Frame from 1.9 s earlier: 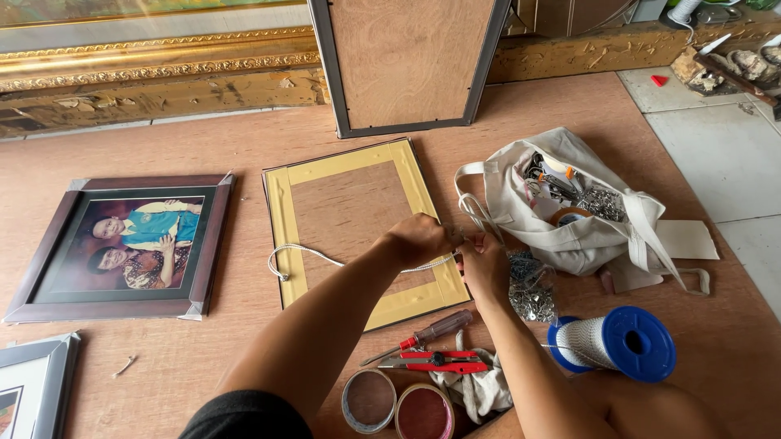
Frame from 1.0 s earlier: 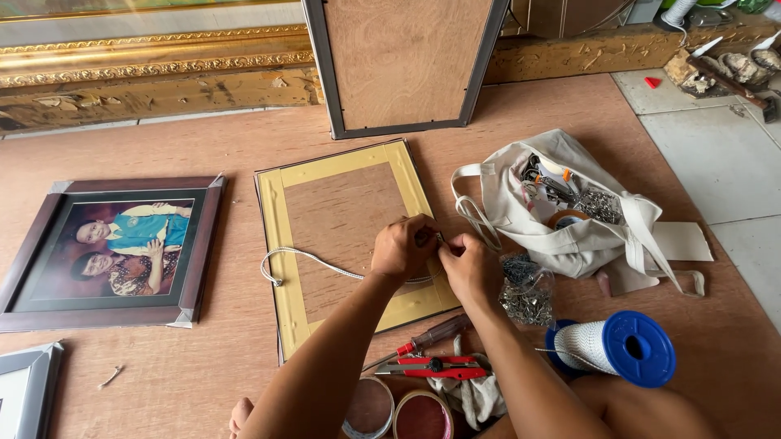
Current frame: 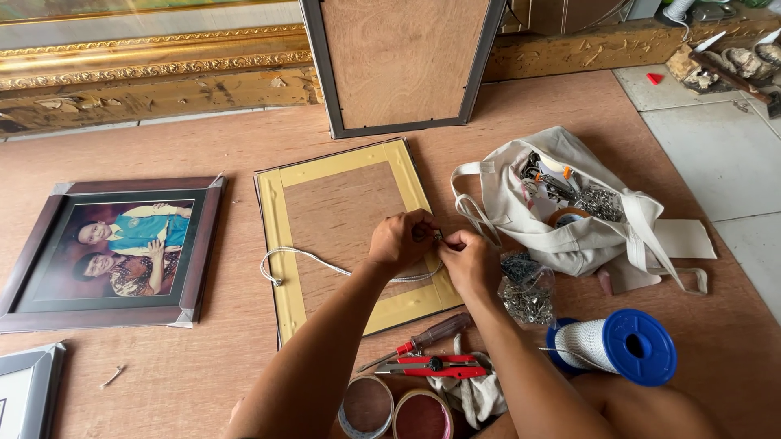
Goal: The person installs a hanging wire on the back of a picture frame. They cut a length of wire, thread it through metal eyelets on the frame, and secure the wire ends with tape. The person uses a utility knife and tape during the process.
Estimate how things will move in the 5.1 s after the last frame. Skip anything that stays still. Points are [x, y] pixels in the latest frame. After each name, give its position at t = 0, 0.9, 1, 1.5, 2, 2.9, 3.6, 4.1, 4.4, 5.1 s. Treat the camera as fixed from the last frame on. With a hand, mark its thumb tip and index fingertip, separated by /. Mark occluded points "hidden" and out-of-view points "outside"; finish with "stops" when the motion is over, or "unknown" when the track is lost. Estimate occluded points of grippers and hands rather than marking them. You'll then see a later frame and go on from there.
white hanging cord: [342, 270] [332, 265] [329, 264] [336, 268] [345, 250] [355, 263] [351, 264] stops
left hand: [432, 242]/[432, 229] [431, 236]/[442, 229] [431, 235]/[444, 230] [432, 230]/[432, 231] [443, 201]/[456, 202] [438, 234]/[438, 228] [436, 233]/[439, 228] [432, 241]/[438, 227] [435, 244]/[439, 228] [442, 232]/[441, 232]
right hand: [439, 245]/[443, 245] [429, 242]/[442, 239] [431, 243]/[442, 239] [429, 242]/[442, 236] [464, 213]/[455, 204] [442, 249]/[447, 252] [433, 249]/[440, 255] [430, 251]/[437, 253] [440, 244]/[443, 245] [441, 243]/[444, 239]

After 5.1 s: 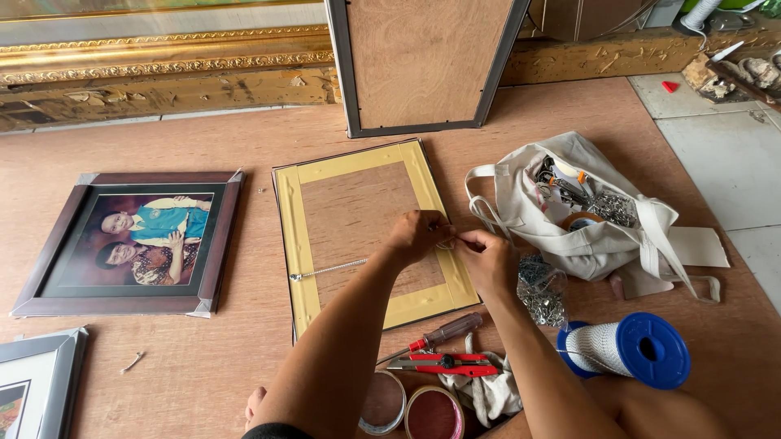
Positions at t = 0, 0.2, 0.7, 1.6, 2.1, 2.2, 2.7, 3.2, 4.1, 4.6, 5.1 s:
white hanging cord: [359, 262] [360, 261] [361, 260] [365, 261] [357, 263] [360, 260] [360, 261] [357, 262] [377, 256] [375, 258] [343, 267]
left hand: [454, 232]/[452, 233] [452, 230]/[445, 238] [451, 244]/[451, 234] [453, 242]/[449, 235] [448, 242]/[450, 234] [449, 242]/[448, 234] [449, 245]/[447, 235] [446, 231]/[456, 226] [456, 225]/[457, 201] [452, 230]/[441, 213] [426, 295]/[403, 250]
right hand: [453, 243]/[456, 240] [455, 246]/[456, 244] [454, 256]/[457, 260] [451, 250]/[457, 255] [450, 251]/[454, 252] [451, 251]/[454, 252] [449, 248]/[455, 249] [447, 245]/[455, 246] [463, 232]/[470, 227] [468, 234]/[472, 217] [453, 246]/[447, 241]

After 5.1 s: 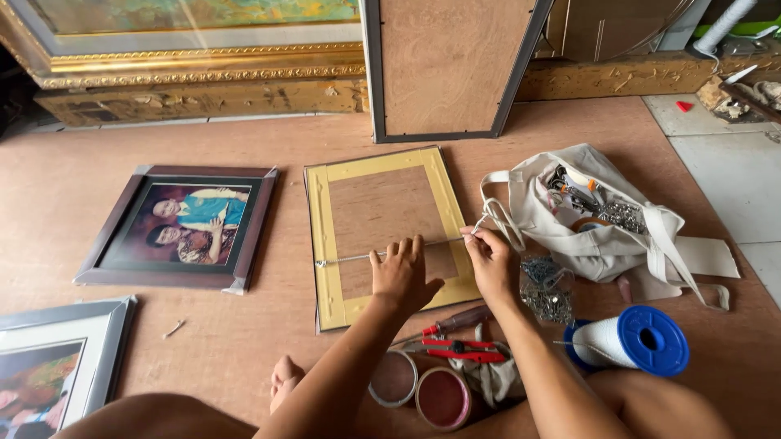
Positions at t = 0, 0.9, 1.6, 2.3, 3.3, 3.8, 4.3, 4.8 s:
white hanging cord: [364, 256] [365, 281] [381, 259] [388, 270] stops
left hand: [439, 286]/[419, 244] [442, 309]/[428, 283] [447, 245]/[448, 243] [449, 252]/[446, 240] [447, 253]/[453, 246] [454, 252]/[455, 246] [454, 252]/[457, 245] [454, 255]/[451, 263]
right hand: [466, 241]/[460, 237] [468, 246]/[459, 241] [451, 246]/[445, 241] [460, 247]/[449, 242] [460, 248]/[449, 225] [463, 244]/[450, 224] [462, 250]/[467, 240] [480, 246]/[470, 248]

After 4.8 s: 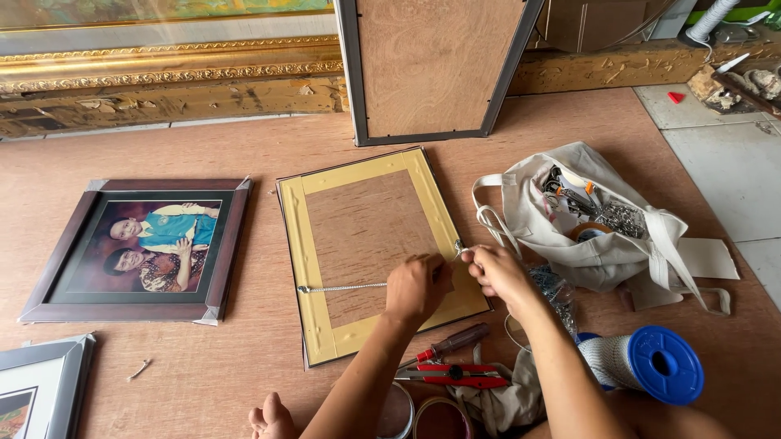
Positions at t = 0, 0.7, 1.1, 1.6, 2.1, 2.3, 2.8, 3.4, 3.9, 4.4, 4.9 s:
white hanging cord: [373, 285] [372, 292] [360, 295] [357, 295] [362, 286] [361, 283] [362, 286] [364, 287] [364, 284] [358, 290] [358, 302]
red utility knife: [456, 376] [456, 376] [429, 371] [514, 275] [461, 263] [457, 267] [446, 274] [441, 276] [440, 275] [477, 257] [496, 277]
left hand: [448, 270]/[444, 277] [450, 281]/[440, 286] [420, 275]/[422, 260] [427, 257]/[428, 241] [427, 248]/[425, 251] [427, 247]/[424, 251] [429, 247]/[428, 251] [430, 251]/[427, 256] [430, 251]/[425, 255] [421, 248]/[421, 242] [424, 365]/[422, 339]
right hand: [475, 258]/[464, 259] [449, 265]/[449, 278] [448, 385]/[458, 370] [501, 293]/[501, 282] [459, 274]/[462, 293] [455, 284]/[460, 297] [439, 287]/[450, 302] [429, 293]/[446, 302] [433, 296]/[444, 305] [464, 275]/[463, 290] [494, 295]/[508, 275]

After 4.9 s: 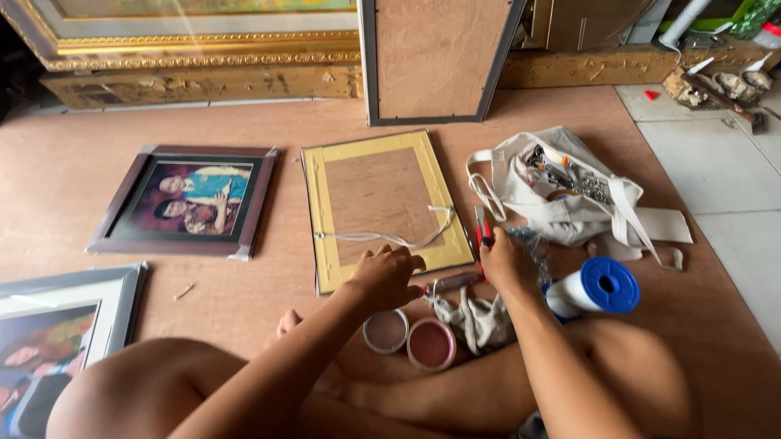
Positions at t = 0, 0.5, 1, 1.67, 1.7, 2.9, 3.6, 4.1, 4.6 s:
brown tape roll with white core: [386, 329] [383, 322] [415, 253] [390, 237] [391, 237] [388, 247] stops
left hand: [421, 293]/[420, 275] [373, 347]/[386, 331] [428, 287]/[423, 274] [401, 259]/[408, 251] [401, 260]/[403, 255] [402, 273]/[397, 266] [403, 271]/[395, 268] [400, 274]/[397, 273] [398, 275]/[397, 274]
right hand: [483, 247]/[496, 233] [427, 320]/[422, 309] [420, 277]/[422, 222] [408, 253]/[410, 226] [409, 253]/[411, 227] [405, 260]/[411, 243] [402, 259]/[420, 248] [409, 267]/[428, 261] [406, 265]/[424, 256]

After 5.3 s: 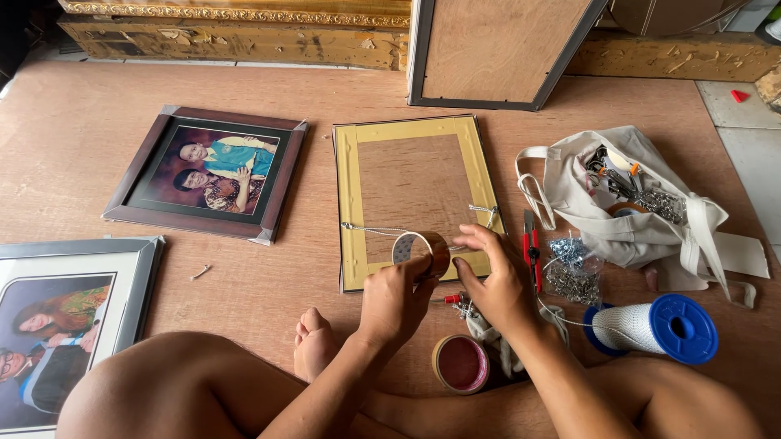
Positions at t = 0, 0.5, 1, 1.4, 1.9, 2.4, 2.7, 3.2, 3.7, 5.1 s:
red utility knife: [532, 250] [532, 250] [532, 250] [532, 250] [532, 250] [528, 246] [535, 219] [491, 270] [481, 271] [489, 296]
brown tape roll with white core: [421, 255] [427, 259] [421, 254] [422, 266] [438, 302] [436, 277] [425, 271] [430, 281] [431, 285] [444, 314]
left hand: [431, 283]/[430, 282] [437, 286]/[439, 280] [433, 281]/[434, 279] [426, 276]/[413, 273] [453, 292]/[459, 263] [442, 277]/[440, 237] [431, 271]/[425, 230] [438, 282]/[437, 239] [440, 285]/[441, 245] [440, 310]/[451, 236]
right hand: [456, 258]/[460, 227] [463, 265]/[467, 253] [446, 265]/[446, 259] [443, 259]/[442, 263] [450, 260]/[449, 265] [520, 262]/[541, 247] [520, 249]/[521, 241] [481, 270]/[470, 259] [472, 276]/[467, 261] [501, 234]/[491, 235]

